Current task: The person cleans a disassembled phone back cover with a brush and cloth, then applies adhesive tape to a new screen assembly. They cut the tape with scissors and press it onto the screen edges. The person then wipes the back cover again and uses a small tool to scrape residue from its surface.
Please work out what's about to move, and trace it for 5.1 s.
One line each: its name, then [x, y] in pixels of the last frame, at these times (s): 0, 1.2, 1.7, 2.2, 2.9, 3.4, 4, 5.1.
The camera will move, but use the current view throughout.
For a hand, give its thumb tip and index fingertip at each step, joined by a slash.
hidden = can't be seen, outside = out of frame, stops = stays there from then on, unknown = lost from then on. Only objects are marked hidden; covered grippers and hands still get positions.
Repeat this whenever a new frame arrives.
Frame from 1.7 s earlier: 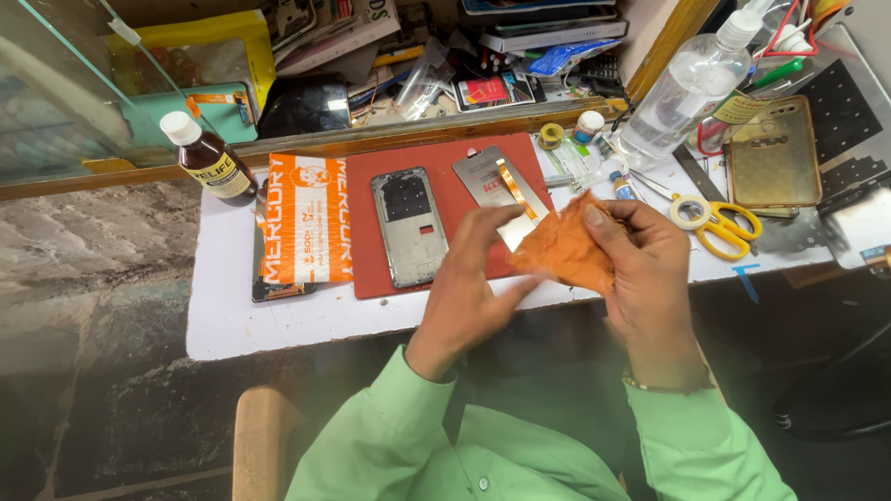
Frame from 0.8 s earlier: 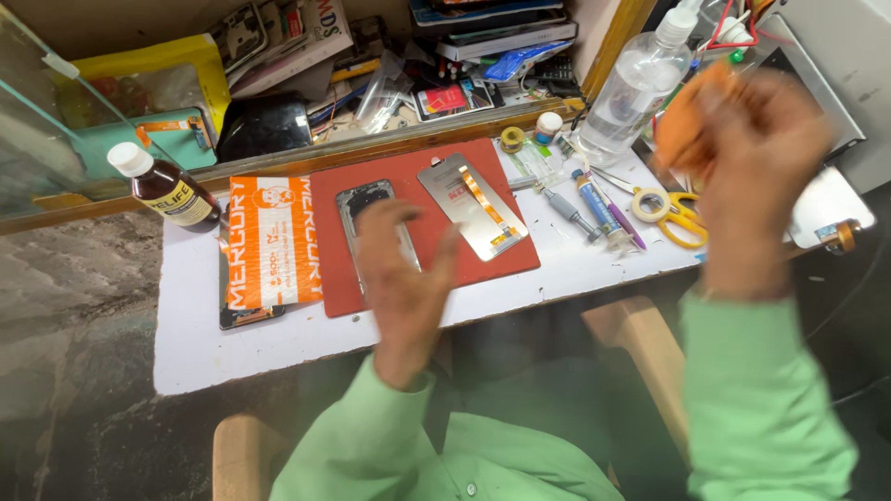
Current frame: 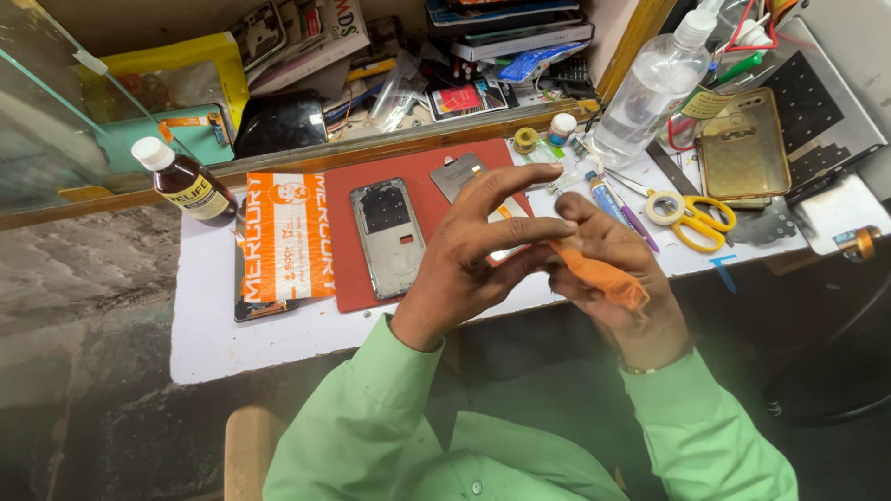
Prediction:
orange cloth: [601, 276] [720, 35] [720, 46] [721, 59] [455, 262] [440, 298] [388, 230] [391, 221]
grey disassembled phone body: [388, 237] [397, 230] [401, 231] [397, 236] [389, 232] [389, 232] [406, 244] [407, 247]
grey precision screwdriver: [574, 215] [574, 215] [574, 215] [574, 215] [574, 215] [574, 215] [572, 211] [448, 246]
left hand: [554, 260]/[569, 225] [442, 261]/[376, 214] [441, 263]/[396, 250] [437, 258]/[387, 239] [444, 264]/[437, 260] [425, 278]/[408, 257] [375, 196]/[365, 199] [383, 191]/[374, 185]
right hand: [585, 241]/[570, 216] outside unknown

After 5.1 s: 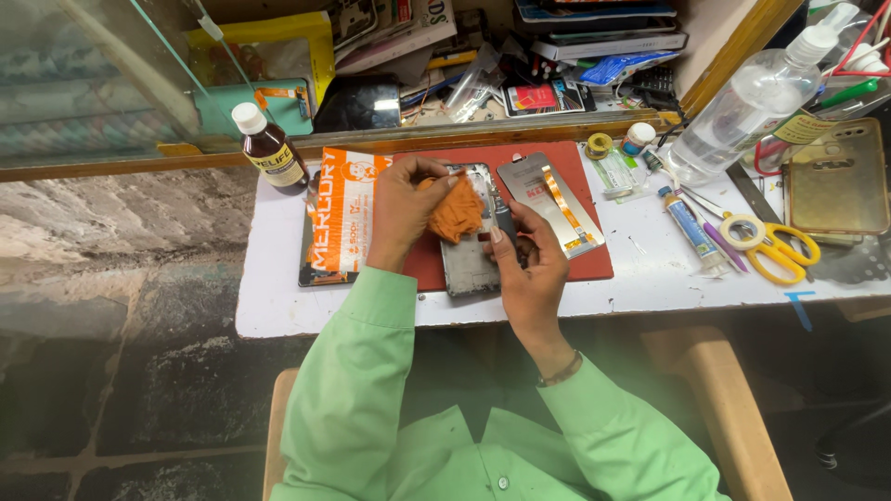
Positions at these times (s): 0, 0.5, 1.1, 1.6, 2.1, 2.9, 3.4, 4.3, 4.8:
grey precision screwdriver: [518, 238] [524, 217] [490, 195] [486, 197] [484, 199] [497, 202] [493, 200] [502, 204] [495, 199]
left hand: [453, 180]/[445, 173] [447, 172]/[436, 172] [438, 168]/[424, 169] [439, 170]/[422, 169] [439, 170]/[422, 168] [443, 172]/[427, 157] stops
right hand: [495, 234]/[509, 207] [506, 218]/[528, 208] [467, 189]/[475, 171] [465, 192]/[471, 174] [463, 192]/[469, 174] [474, 194]/[479, 178] stops

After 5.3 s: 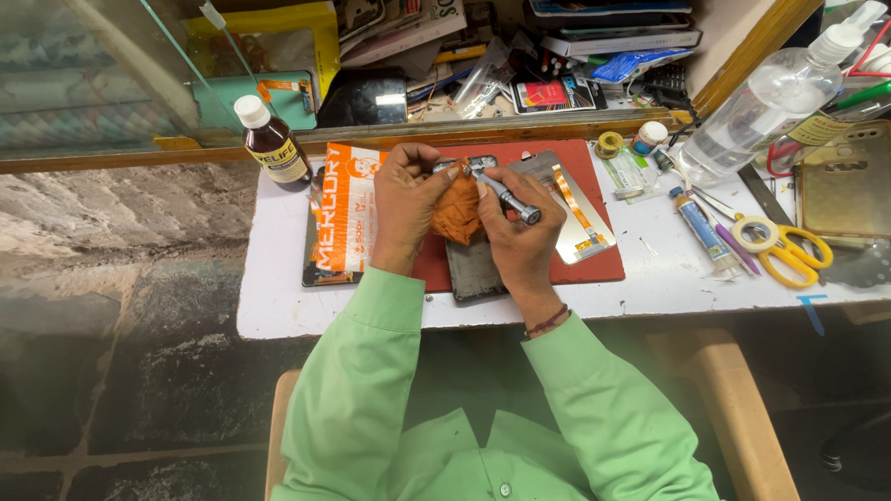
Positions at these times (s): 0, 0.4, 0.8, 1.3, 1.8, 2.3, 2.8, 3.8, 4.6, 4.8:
orange cloth: [457, 207] [458, 212] [459, 208] [458, 208] [461, 210] [472, 203] [728, 194] [722, 211] stops
grey disassembled phone body: [473, 248] [474, 248] [474, 247] [475, 247] [478, 237] [478, 243] [474, 226] [474, 219] [474, 236] [472, 233]
grey precision screwdriver: [505, 195] [517, 201] [510, 196] [506, 195] [541, 162] [506, 202] [768, 185] [737, 199] stops
small metal scraper blade: hidden hidden hidden hidden hidden hidden hidden [662, 243] [627, 315] [526, 264]
left hand: [453, 169]/[434, 152] [456, 175]/[437, 151] [454, 170]/[434, 149] [453, 171]/[434, 150] [457, 177]/[434, 147] [448, 174]/[431, 147] [452, 177]/[430, 148] [420, 199]/[410, 177] [430, 237]/[419, 211] [429, 234]/[418, 211]
right hand: [484, 190]/[486, 172] [490, 193]/[491, 177] [487, 189]/[489, 171] [484, 190]/[487, 170] [521, 162]/[518, 170] [501, 210]/[509, 197] [761, 199]/[776, 193] [662, 242]/[667, 231] [634, 307]/[644, 303] [533, 273]/[535, 264]

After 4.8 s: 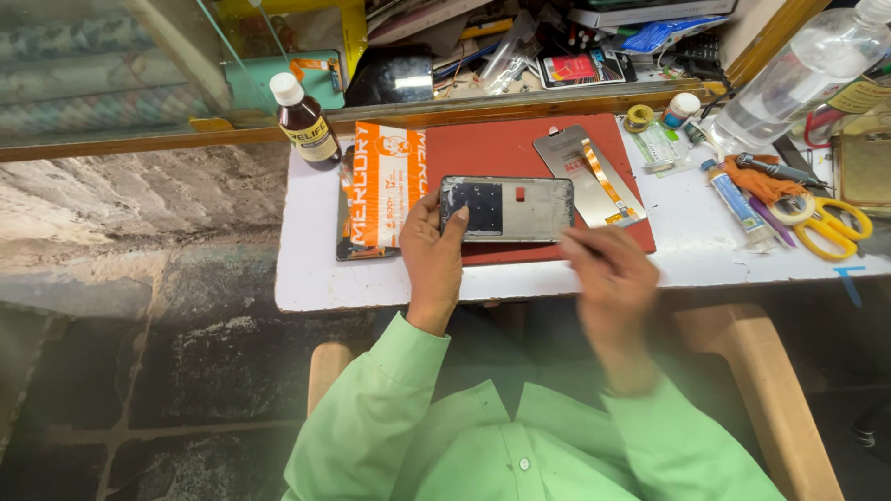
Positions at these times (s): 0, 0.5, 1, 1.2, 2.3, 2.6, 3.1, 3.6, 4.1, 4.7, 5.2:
grey disassembled phone body: [505, 210] [519, 215] stops
small metal scraper blade: [562, 239] [458, 184] stops
left hand: [463, 211]/[451, 188] [470, 213]/[456, 183] [468, 212]/[461, 181] [471, 213]/[465, 182] [471, 214]/[467, 186] [473, 209]/[473, 187] [473, 215]/[466, 183] stops
right hand: [570, 249]/[572, 240] [467, 191]/[469, 182] stops

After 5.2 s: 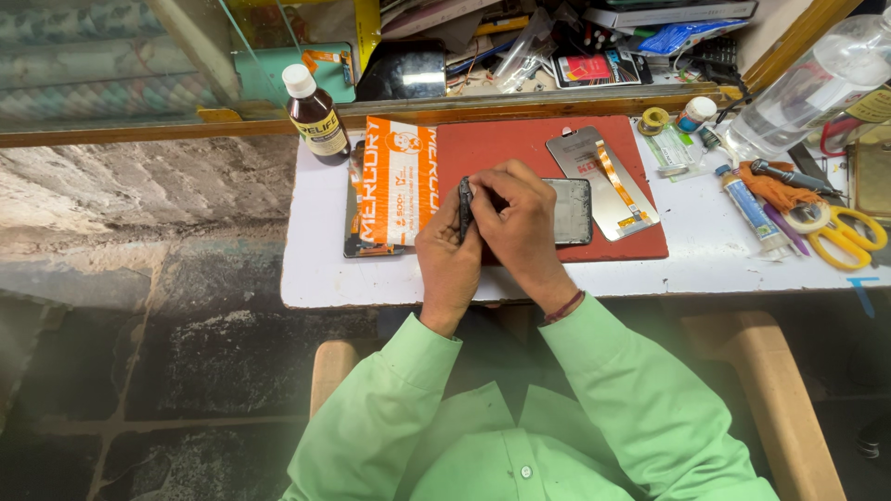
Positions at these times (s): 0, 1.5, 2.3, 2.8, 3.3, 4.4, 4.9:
left hand: [479, 214]/[474, 182] [462, 174]/[460, 175] [461, 174]/[463, 167] [457, 184]/[464, 177] [456, 178]/[452, 172] [469, 205]/[468, 189] [469, 209]/[472, 188]
right hand: [477, 187]/[475, 179] [543, 181]/[544, 179] [537, 181]/[542, 180] [536, 182]/[540, 180] [536, 183]/[539, 181] [482, 199]/[484, 192] [468, 192]/[469, 185]

